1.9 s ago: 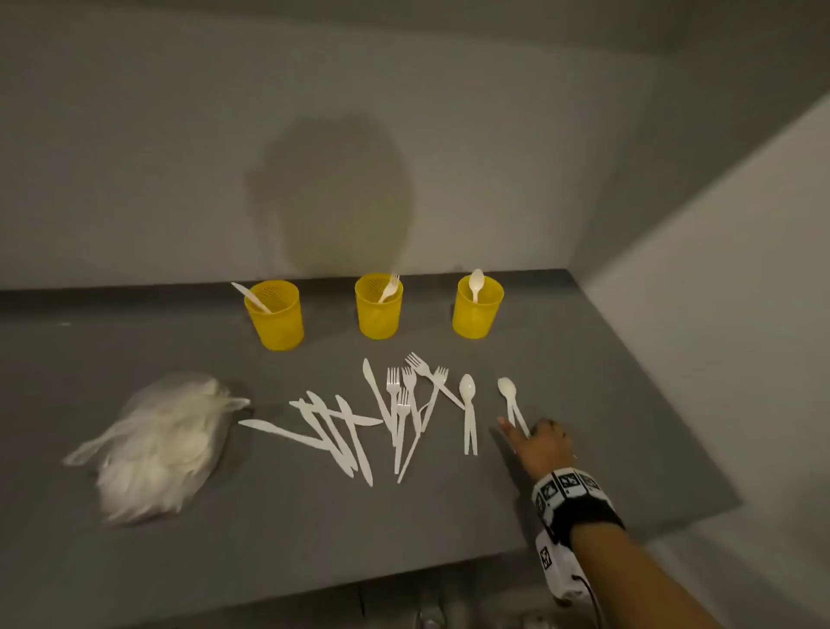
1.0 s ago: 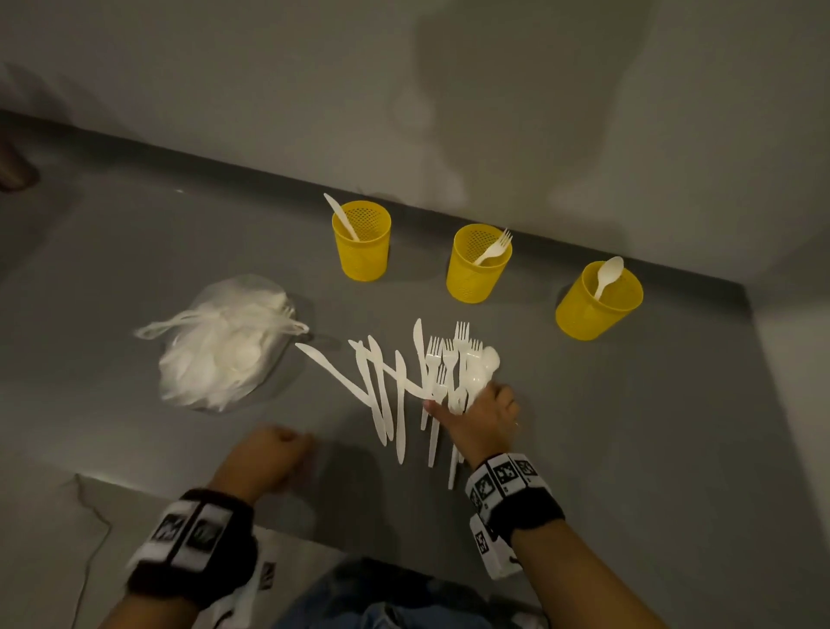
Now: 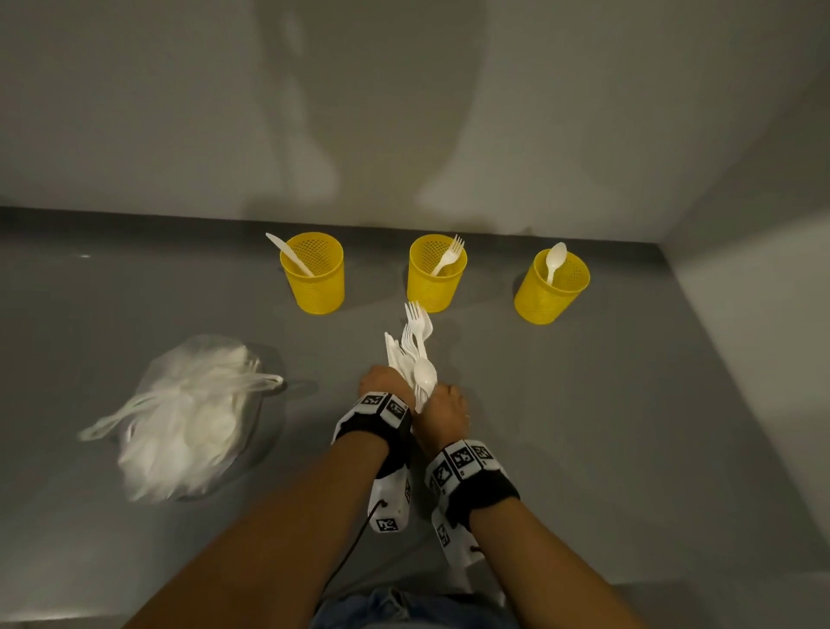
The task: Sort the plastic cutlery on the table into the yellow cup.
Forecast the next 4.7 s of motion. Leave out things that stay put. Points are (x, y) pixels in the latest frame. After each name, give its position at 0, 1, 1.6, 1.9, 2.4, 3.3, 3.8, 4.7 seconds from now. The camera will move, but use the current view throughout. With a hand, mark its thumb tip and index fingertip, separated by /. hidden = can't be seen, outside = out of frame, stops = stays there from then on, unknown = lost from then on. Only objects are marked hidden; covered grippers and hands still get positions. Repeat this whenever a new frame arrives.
bunch of white plastic cutlery: (418, 353) (473, 339) (485, 317) (473, 325) (482, 326) (560, 361) (552, 371) (546, 369)
white plastic knife: hidden (408, 467) (408, 467) (408, 467) (408, 467) (391, 463) (388, 381) (385, 359)
white plastic knife: hidden (418, 414) (418, 414) (418, 414) (418, 414) (418, 414) (418, 414) (398, 351)
bunch of white plastic knives: (396, 357) (392, 364) (424, 345) (445, 330) hidden hidden hidden hidden
left hand: (404, 378)/(389, 379) (379, 382)/(373, 383) (438, 325)/(458, 319) (456, 334)/(469, 320) (473, 340)/(488, 317) (389, 449)/(397, 447) (403, 389)/(387, 390) (387, 356)/(385, 358)
right hand: (413, 408)/(435, 391) (462, 378)/(465, 360) (446, 353)/(447, 328) (443, 363)/(455, 326) (446, 364)/(450, 329) (524, 369)/(523, 367) (519, 377)/(517, 372) (514, 381)/(513, 373)

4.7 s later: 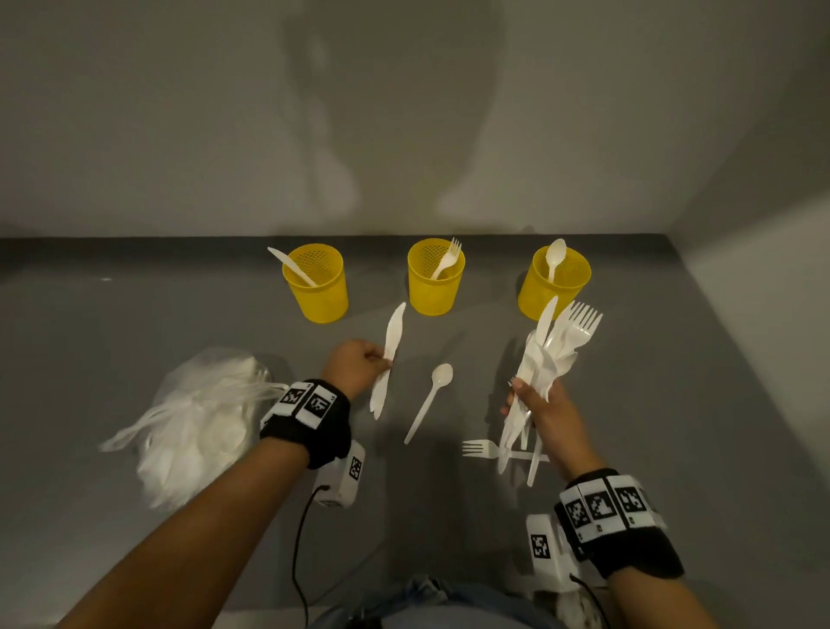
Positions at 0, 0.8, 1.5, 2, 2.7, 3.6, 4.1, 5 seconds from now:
bunch of white plastic cutlery: (545, 366) (584, 379) (581, 385) (519, 395) (485, 459) (628, 371) (528, 306) (499, 307)
white plastic knife: (386, 363) (327, 256) stops
white plastic knife: (390, 354) (330, 250) stops
white plastic spoon: (431, 398) (431, 398) (445, 378) (415, 359) (421, 278) (546, 258) stops
pair of white plastic forks: hidden hidden hidden hidden hidden hidden (488, 326) (455, 310)
left hand: (389, 361)/(387, 362) (351, 290)/(330, 267) (426, 398)/(423, 398) (396, 380)/(401, 377) (428, 296)/(427, 290) (532, 258)/(527, 245) (495, 346)/(496, 329) (469, 316)/(477, 317)
right hand: (513, 379)/(512, 372) (550, 383)/(552, 380) (567, 408)/(578, 372) (551, 412)/(548, 394) (507, 461)/(495, 439) (598, 395)/(607, 362) (490, 334)/(488, 304) (466, 334)/(459, 301)

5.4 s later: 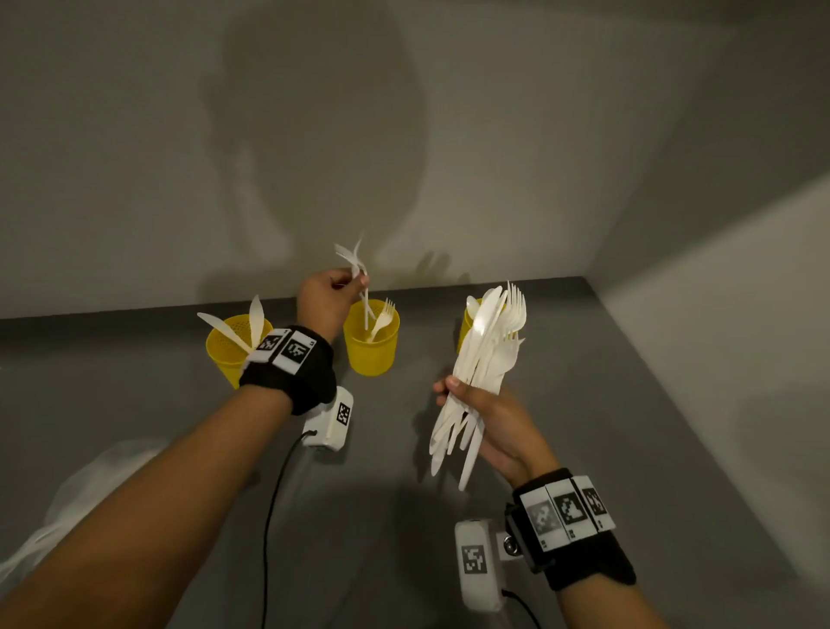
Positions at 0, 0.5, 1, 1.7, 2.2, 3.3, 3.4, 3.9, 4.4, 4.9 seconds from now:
bunch of white plastic cutlery: (480, 370) (479, 363) (423, 368) (433, 375) (433, 369) (436, 378) (435, 378) (434, 366) (448, 374) (524, 382)
pair of white plastic forks: (359, 275) (384, 325) stops
bunch of white plastic knives: hidden hidden (399, 357) (313, 353) (225, 312) (247, 324) stops
white plastic knife: hidden hidden hidden (422, 333) (419, 337) (287, 321) (223, 291) (234, 325) stops
bunch of white plastic spoons: hidden hidden hidden hidden hidden (419, 386) (416, 388) (416, 371) (412, 379) (474, 371)
left hand: (364, 276)/(364, 275) (375, 319)/(356, 300) (401, 383)/(386, 382) (299, 347)/(310, 345) (233, 323)/(225, 323) (287, 324)/(286, 310) (229, 294)/(226, 285) (249, 315)/(214, 295) (412, 406)/(422, 411) (477, 391)/(492, 387)
right hand: (447, 379)/(444, 364) (445, 375)/(444, 360) (385, 401)/(382, 368) (391, 385)/(384, 376) (392, 385)/(394, 380) (395, 398)/(396, 397) (393, 398)/(394, 400) (395, 380)/(395, 381) (407, 388)/(400, 393) (484, 383)/(457, 371)

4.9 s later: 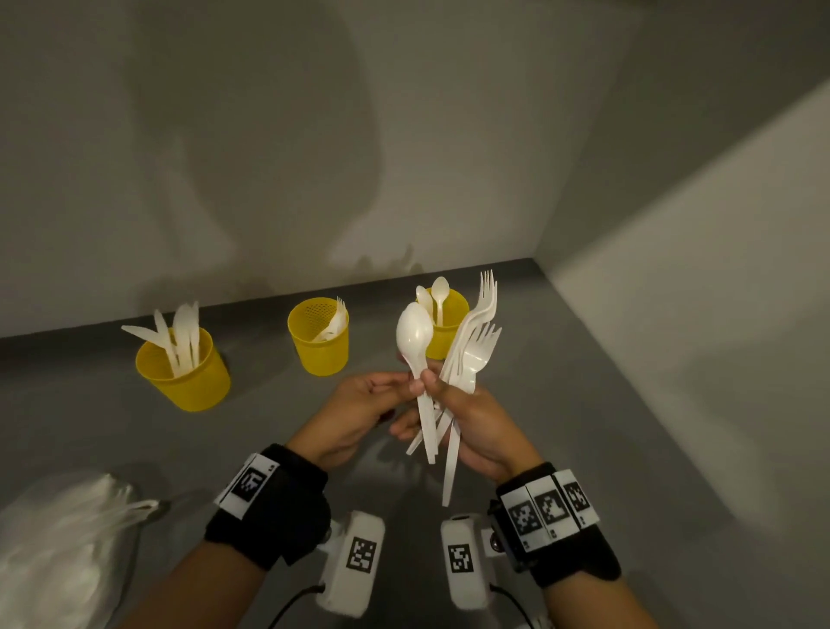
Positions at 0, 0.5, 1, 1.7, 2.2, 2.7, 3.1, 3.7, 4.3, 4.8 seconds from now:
bunch of white plastic cutlery: (464, 370) (529, 361) (506, 345) (426, 365) (420, 351) (380, 335) (366, 335) (341, 282) (334, 270) (323, 311)
bunch of white plastic spoons: (419, 363) (437, 261) (452, 302) stops
white plastic fork: (477, 318) (541, 324) (496, 312) (294, 282) (330, 323) stops
white plastic spoon: hidden hidden hidden (431, 357) (429, 349) (390, 346) (356, 343) (202, 340) (209, 343) (283, 314)
left hand: (420, 383)/(437, 378) (447, 275)/(447, 273) (458, 305)/(457, 306) (310, 291)/(311, 290) (322, 307)/(307, 309) (404, 366)/(395, 368) (372, 363)/(370, 361) (207, 341)/(204, 345) (217, 347)/(211, 350) (288, 319)/(284, 319)
right hand: (425, 375)/(398, 365) (495, 362)/(477, 360) (478, 359)/(458, 359) (388, 380)/(390, 377) (408, 372)/(395, 349) (380, 345)/(345, 357) (372, 348)/(354, 347) (319, 308)/(318, 292) (332, 270)/(325, 257) (366, 349)/(359, 340)

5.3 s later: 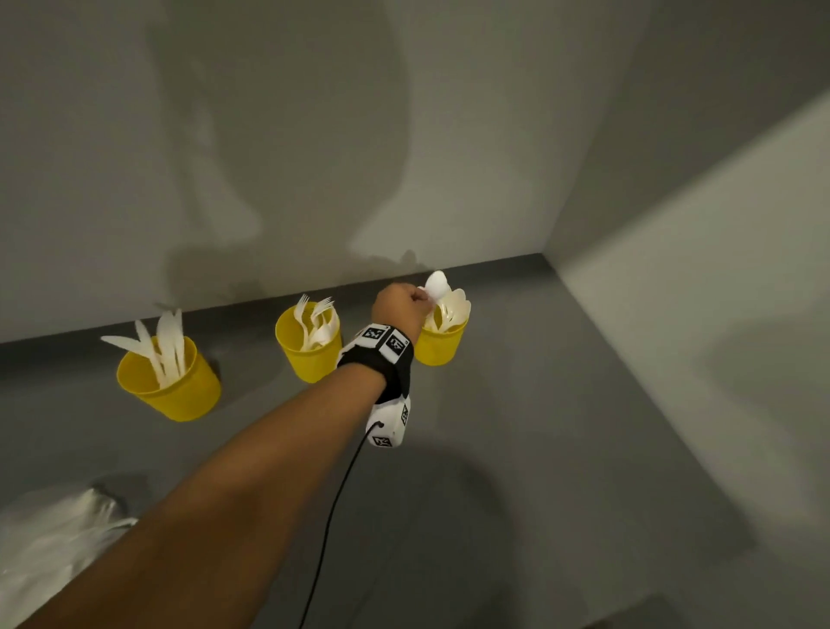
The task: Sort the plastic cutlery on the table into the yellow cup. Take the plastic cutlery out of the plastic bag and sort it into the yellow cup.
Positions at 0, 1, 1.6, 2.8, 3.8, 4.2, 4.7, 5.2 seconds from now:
translucent plastic bag: (54, 545) (54, 545) (56, 609) (209, 537) (209, 527) (221, 518) (205, 526) (192, 522)
handful of white plastic cutlery: hidden hidden hidden hidden (75, 617) (75, 617) (77, 602) (35, 624)

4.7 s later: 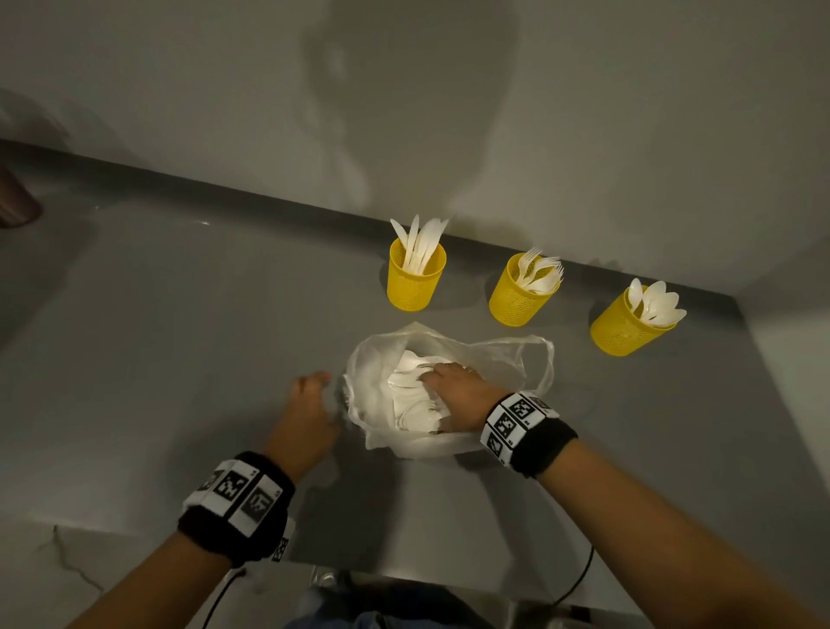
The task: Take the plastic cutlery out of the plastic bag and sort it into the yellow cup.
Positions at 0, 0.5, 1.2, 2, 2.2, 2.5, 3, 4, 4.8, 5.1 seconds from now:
translucent plastic bag: (421, 392) (425, 382) (446, 384) stops
handful of white plastic cutlery: (418, 389) (417, 386) (568, 242) (704, 317) (815, 337) outside outside outside outside outside
bunch of white plastic forks: hidden hidden (507, 212) (555, 287) (608, 306) (672, 292) (513, 168) (579, 271) stops
left hand: (335, 419)/(333, 381) (367, 406)/(362, 369) (419, 311)/(410, 261) (537, 313)/(555, 297) (600, 328)/(615, 326) (648, 301)/(655, 314) (481, 184)/(489, 190) (554, 256)/(527, 231) (770, 344)/(745, 325) (736, 332)/(730, 312)
right hand: (435, 427)/(423, 377) (436, 402)/(437, 375) (501, 296)/(492, 287) (528, 338)/(516, 316) (583, 356)/(566, 342) (640, 341)/(626, 346) (624, 319)/(631, 333) (679, 310)/(681, 318) (738, 317)/(718, 321) (689, 333)/(709, 303)

